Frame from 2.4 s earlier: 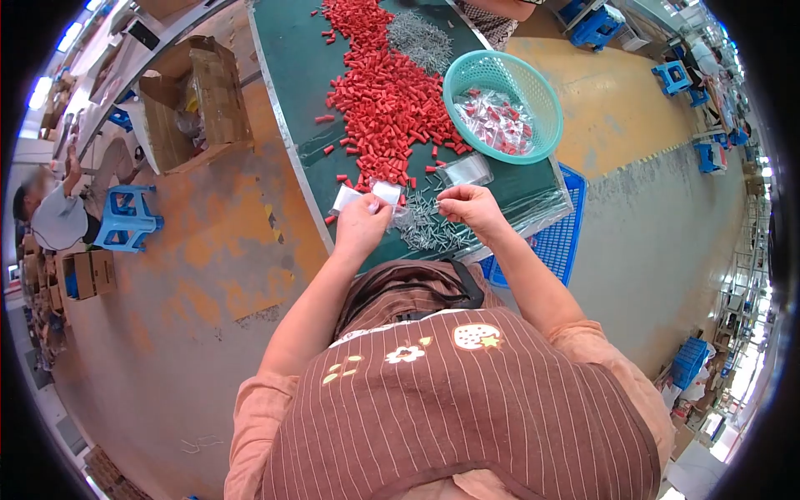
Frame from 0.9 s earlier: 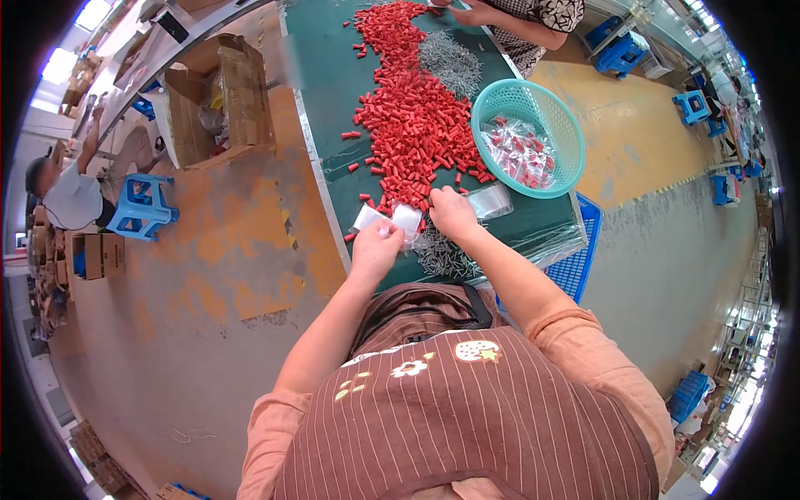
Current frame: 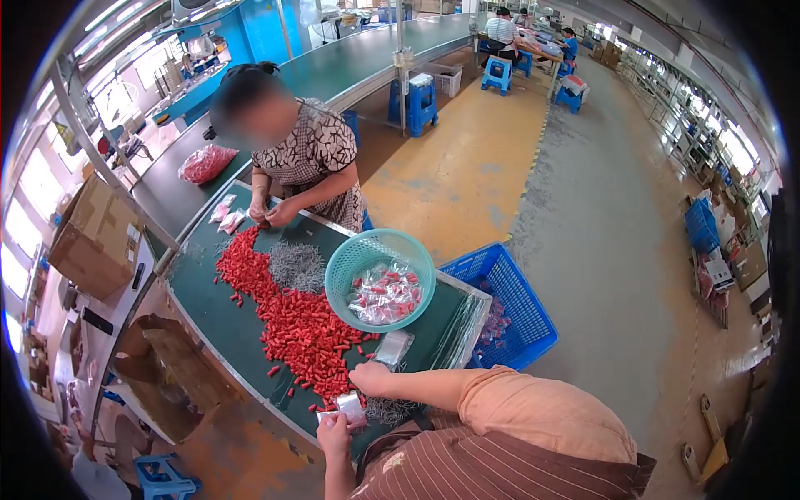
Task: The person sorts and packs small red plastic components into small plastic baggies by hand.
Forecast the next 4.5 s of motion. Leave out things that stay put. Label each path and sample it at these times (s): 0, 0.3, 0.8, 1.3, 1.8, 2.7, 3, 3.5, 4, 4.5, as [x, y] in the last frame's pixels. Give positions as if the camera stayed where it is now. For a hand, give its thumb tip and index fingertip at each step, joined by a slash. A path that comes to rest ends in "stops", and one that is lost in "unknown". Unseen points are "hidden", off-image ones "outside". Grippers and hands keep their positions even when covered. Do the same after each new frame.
small clear plastic baggie: [354, 422] [354, 423] [338, 409] [335, 415] [348, 410] [343, 423] [337, 420] [342, 408] [338, 409] [347, 408]
right hand: [363, 384]/[363, 382] [349, 391]/[345, 385] [348, 412]/[346, 408] [332, 411]/[332, 406] [344, 406]/[339, 404] [334, 397]/[331, 392] [337, 415]/[331, 410] [342, 405]/[337, 402] [345, 401]/[344, 397] [349, 401]/[349, 397]

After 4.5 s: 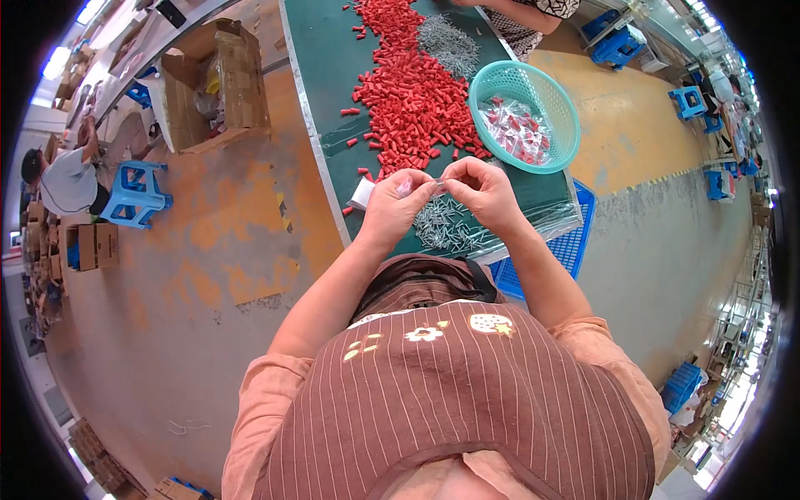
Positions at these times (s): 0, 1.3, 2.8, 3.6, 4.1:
small clear plastic baggie: [439, 190] [421, 211] [414, 197] hidden hidden
small clear plastic baggie: hidden hidden [445, 178] [430, 187] [429, 198]
left hand: [436, 184]/[436, 183] [425, 184]/[427, 173] [415, 175]/[417, 177] [434, 200]/[428, 202] [436, 207]/[429, 210]
right hand: [447, 184]/[448, 181] [432, 192]/[435, 191] [456, 171]/[458, 172] [439, 195]/[443, 194] [440, 201]/[438, 201]

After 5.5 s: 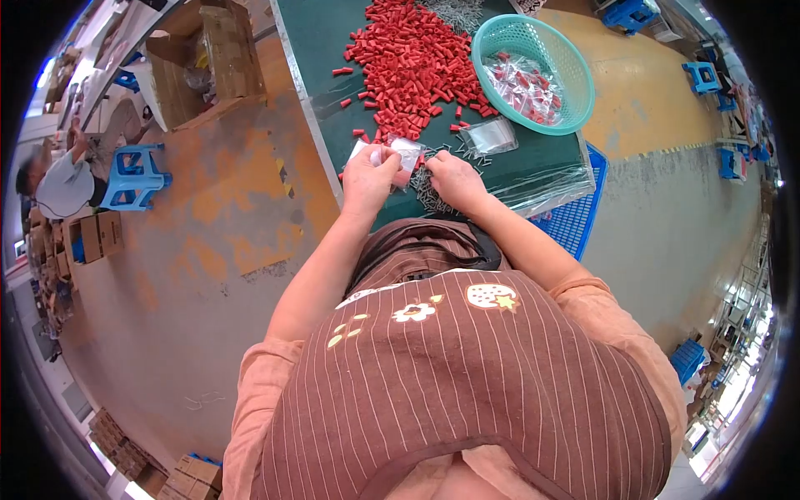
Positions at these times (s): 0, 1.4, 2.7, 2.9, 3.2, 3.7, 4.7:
small clear plastic baggie: [402, 172] [433, 167] [394, 171] [398, 171] [420, 154] [442, 157] [479, 177]
pinch of small metal screws: [426, 166] [443, 154] hidden hidden hidden hidden hidden
left hand: [396, 156]/[395, 159] [424, 168]/[419, 171] [382, 160]/[384, 163] [391, 158]/[392, 164] [411, 151]/[405, 155] [431, 154]/[422, 155] [474, 173]/[472, 169]
right hand: [436, 175]/[436, 171] [456, 167]/[448, 155] [434, 121]/[430, 120] [439, 116]/[435, 109] [435, 153]/[430, 147] [460, 154]/[450, 140] [491, 174]/[490, 162]

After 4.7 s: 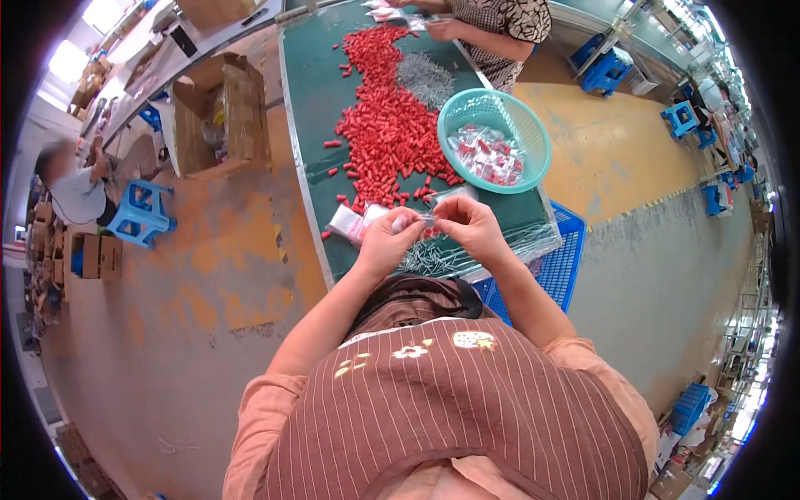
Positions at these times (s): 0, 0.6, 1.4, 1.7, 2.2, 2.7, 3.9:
small clear plastic baggie: [429, 226] [445, 209] [448, 214] [454, 221] [462, 222] [460, 227] [427, 234]
left hand: [424, 223]/[424, 221] [432, 211]/[432, 211] [444, 210]/[443, 211] [449, 216]/[448, 216] [458, 217]/[456, 221] [455, 222]/[452, 224] [438, 204]/[445, 202]
right hand: [437, 222]/[437, 213] [454, 210]/[456, 199] [458, 215]/[459, 213] [463, 221]/[463, 219] [473, 225]/[473, 223] [472, 229]/[474, 227] [475, 229]/[473, 216]

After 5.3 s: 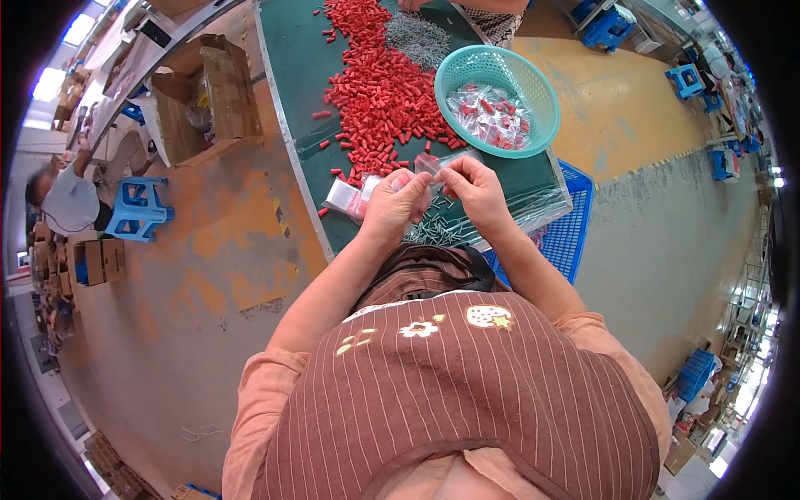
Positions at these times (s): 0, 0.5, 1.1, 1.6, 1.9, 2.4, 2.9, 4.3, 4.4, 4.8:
small clear plastic baggie: [430, 167] [437, 191] [429, 172] [426, 179] [423, 184] [381, 190] [384, 183] [407, 194] stops
left hand: [426, 178]/[420, 187] [427, 184]/[428, 180] [430, 189]/[421, 192] [431, 193]/[424, 195] [414, 181]/[409, 186] [371, 185]/[370, 184] [378, 186]/[376, 189] [395, 195]/[388, 195] stops
right hand: [444, 172]/[441, 177] [446, 186]/[452, 184] [437, 177]/[440, 176] [435, 187]/[434, 187] [435, 186]/[435, 185] [414, 212]/[414, 199] [413, 211]/[414, 204] [429, 188]/[425, 182] stops

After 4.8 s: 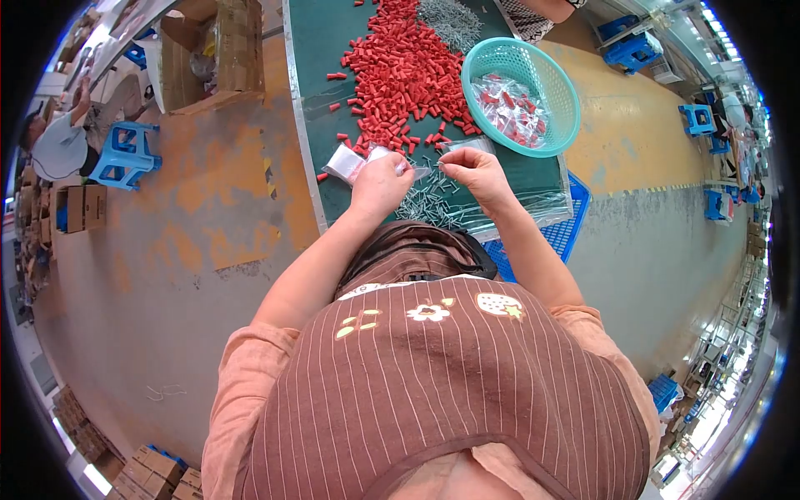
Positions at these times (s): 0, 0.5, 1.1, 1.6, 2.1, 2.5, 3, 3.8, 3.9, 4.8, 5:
small clear plastic baggie: [421, 172] [423, 174] [422, 170] [410, 169] [386, 169] [398, 168] [404, 167] [400, 157] [400, 159] [414, 158] [421, 157]
left hand: [411, 172]/[402, 169] [417, 170]/[410, 167] [418, 171]/[411, 172] [404, 168]/[397, 173] [378, 161]/[379, 170] [387, 163]/[381, 164] [395, 163]/[386, 166] [397, 161]/[388, 163] [400, 160]/[394, 163] [410, 155]/[403, 157] [420, 160]/[418, 159]
right hand: [442, 168]/[440, 162] [437, 173]/[437, 172] [432, 169]/[433, 162] [428, 170]/[425, 164] [428, 173]/[426, 168] [434, 163]/[436, 159] [426, 139]/[426, 131] [399, 145]/[400, 139] [400, 155]/[401, 146] [426, 169]/[424, 161] [428, 166]/[427, 156]

